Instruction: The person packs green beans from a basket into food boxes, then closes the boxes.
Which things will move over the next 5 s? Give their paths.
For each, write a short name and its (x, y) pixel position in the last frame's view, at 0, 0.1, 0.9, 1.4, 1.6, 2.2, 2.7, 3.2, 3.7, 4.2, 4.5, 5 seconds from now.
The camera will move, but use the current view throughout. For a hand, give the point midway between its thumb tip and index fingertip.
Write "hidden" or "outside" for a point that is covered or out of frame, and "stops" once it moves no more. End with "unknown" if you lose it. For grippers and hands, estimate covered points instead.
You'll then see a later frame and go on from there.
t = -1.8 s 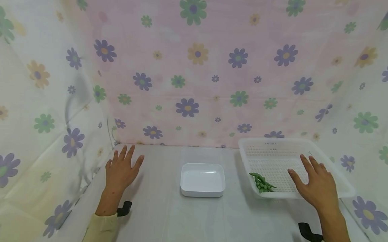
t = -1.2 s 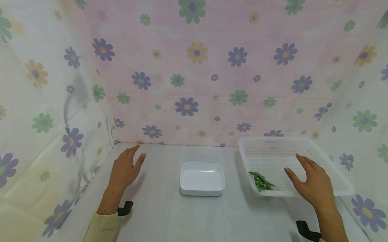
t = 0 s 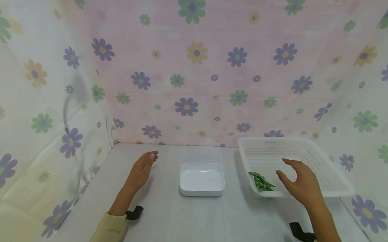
green bean: hidden hidden hidden hidden hidden (262, 180) (262, 176) (263, 168) (257, 160) (245, 155) (235, 154) (222, 156)
left hand: (152, 154) (154, 155) (172, 164) (178, 169) (178, 170) stops
right hand: (276, 166) (274, 166) (263, 170) (257, 174) (257, 175) (256, 176) (257, 173) (256, 165) (251, 159) (237, 153) (228, 150) (215, 151)

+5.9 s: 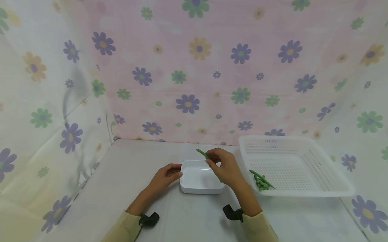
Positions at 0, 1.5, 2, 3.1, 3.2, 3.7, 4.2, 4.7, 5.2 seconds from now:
green bean: (211, 162) (204, 169) (203, 171) (204, 174) stops
right hand: (202, 158) (197, 168) (197, 171) (200, 173) (200, 173) (200, 173) (214, 167) (236, 160) (252, 159)

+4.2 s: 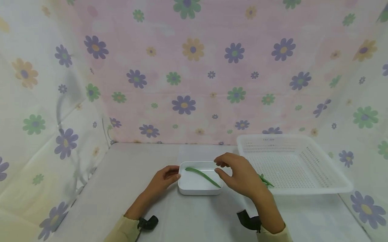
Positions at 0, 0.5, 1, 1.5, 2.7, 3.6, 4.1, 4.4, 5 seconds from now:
green bean: (262, 178) (262, 178) (262, 178) (262, 178) (261, 176) (254, 157) (244, 152) (235, 153) (215, 159)
right hand: (211, 168) (233, 160) (249, 159) (254, 168) (253, 174) (248, 157) (237, 152) (229, 154) (209, 159)

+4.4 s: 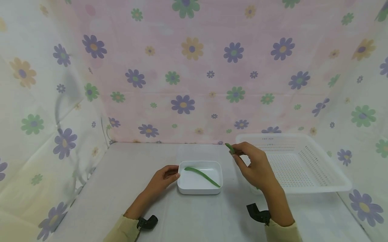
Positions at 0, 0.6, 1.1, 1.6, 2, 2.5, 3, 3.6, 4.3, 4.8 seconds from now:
green bean: (234, 153) (215, 159) (207, 164) (206, 168) (205, 170) (203, 172) (203, 173) (201, 174) (199, 178) (200, 179)
right hand: (228, 153) (208, 159) (201, 165) (199, 168) (198, 170) (199, 174) (200, 176) (199, 177) (200, 176) (199, 172)

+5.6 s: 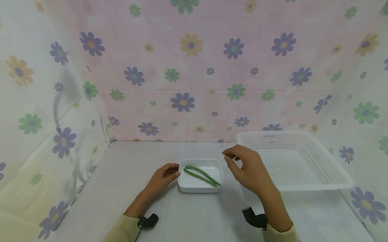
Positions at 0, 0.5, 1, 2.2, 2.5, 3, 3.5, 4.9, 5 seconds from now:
green bean: hidden hidden hidden hidden hidden (258, 176) (257, 173) (246, 156) (244, 156)
right hand: (220, 157) (242, 153) (254, 158) (253, 177) (253, 177) (254, 176) (254, 172) (242, 155) (240, 155)

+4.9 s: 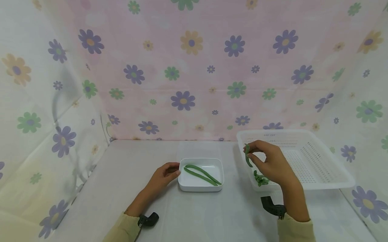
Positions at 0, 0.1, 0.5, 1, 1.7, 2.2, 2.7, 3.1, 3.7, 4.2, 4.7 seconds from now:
green bean: (247, 155) (245, 155) (237, 155) (226, 158) (213, 164) (208, 165) (205, 168) (202, 170) stops
right hand: (243, 154) (241, 155) (233, 155) (221, 159) (206, 164) (202, 166) (200, 169) (199, 173) (201, 175) (201, 175) (203, 171)

